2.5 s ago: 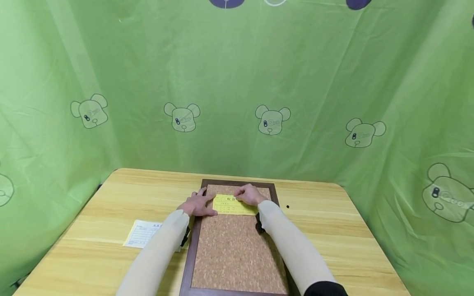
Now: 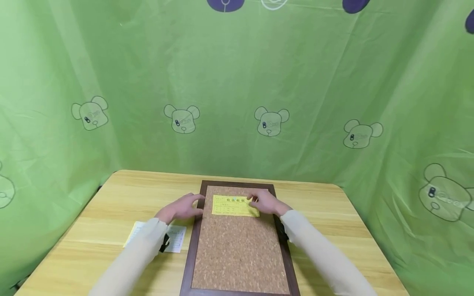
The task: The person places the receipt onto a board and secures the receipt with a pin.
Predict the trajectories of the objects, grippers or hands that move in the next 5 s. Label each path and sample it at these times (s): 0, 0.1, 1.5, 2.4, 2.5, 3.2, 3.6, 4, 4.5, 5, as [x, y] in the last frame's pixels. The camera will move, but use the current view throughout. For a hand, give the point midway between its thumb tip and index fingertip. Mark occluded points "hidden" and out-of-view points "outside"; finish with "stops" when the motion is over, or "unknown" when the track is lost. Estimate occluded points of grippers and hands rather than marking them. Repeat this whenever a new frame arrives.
white paper receipt: [156, 237] [156, 237] [156, 237] [157, 236] [157, 236] [159, 234] [159, 233] [160, 229] [168, 225] [172, 223]
left hand: [216, 203] [214, 204] [161, 229] [160, 230] [159, 231] [157, 229] [157, 228] [158, 225] [165, 221] [168, 220]
right hand: [260, 200] [262, 202] [288, 232] [289, 232] [289, 232] [289, 232] [288, 231] [286, 230] [251, 225] [217, 222]

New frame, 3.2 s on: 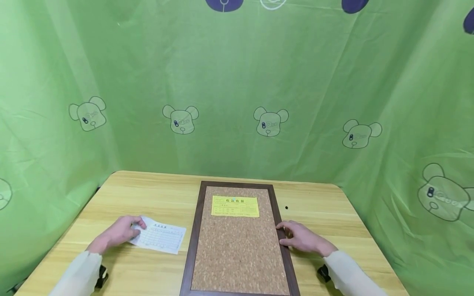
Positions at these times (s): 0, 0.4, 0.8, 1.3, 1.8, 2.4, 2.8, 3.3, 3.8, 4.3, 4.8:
white paper receipt: [158, 235] [157, 235] [159, 231] [167, 227] [170, 224] [171, 224] [175, 224] [181, 223] [193, 224] [208, 227] [221, 232]
left hand: [155, 231] [156, 229] [157, 226] [163, 222] [167, 221] [169, 220] [171, 220] [179, 221] [190, 222] [204, 223] [217, 228]
right hand: [288, 233] [288, 232] [286, 230] [250, 225] [217, 223] [206, 225] [206, 226] [215, 222] [226, 221] [240, 223] [252, 228]

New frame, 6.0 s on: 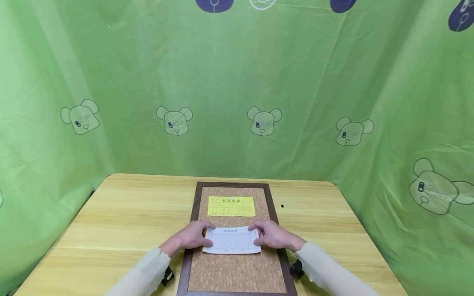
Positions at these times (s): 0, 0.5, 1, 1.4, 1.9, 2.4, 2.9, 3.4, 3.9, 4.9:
right hand: [263, 235] [265, 236] [265, 237] [265, 239] [264, 238] [267, 237] [268, 236] [283, 213] [297, 203] [292, 204]

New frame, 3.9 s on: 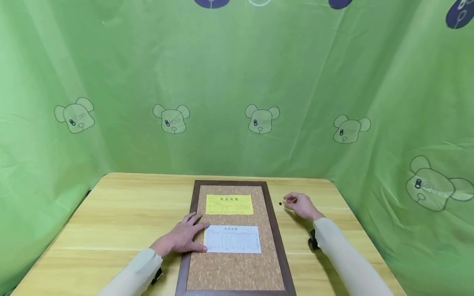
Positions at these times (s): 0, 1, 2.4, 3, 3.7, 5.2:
black pushpin: [280, 203] [280, 204] [279, 206] [282, 210] [277, 212] [248, 225]
right hand: [295, 201] [290, 202] [290, 204] [292, 207] [288, 210] [258, 224]

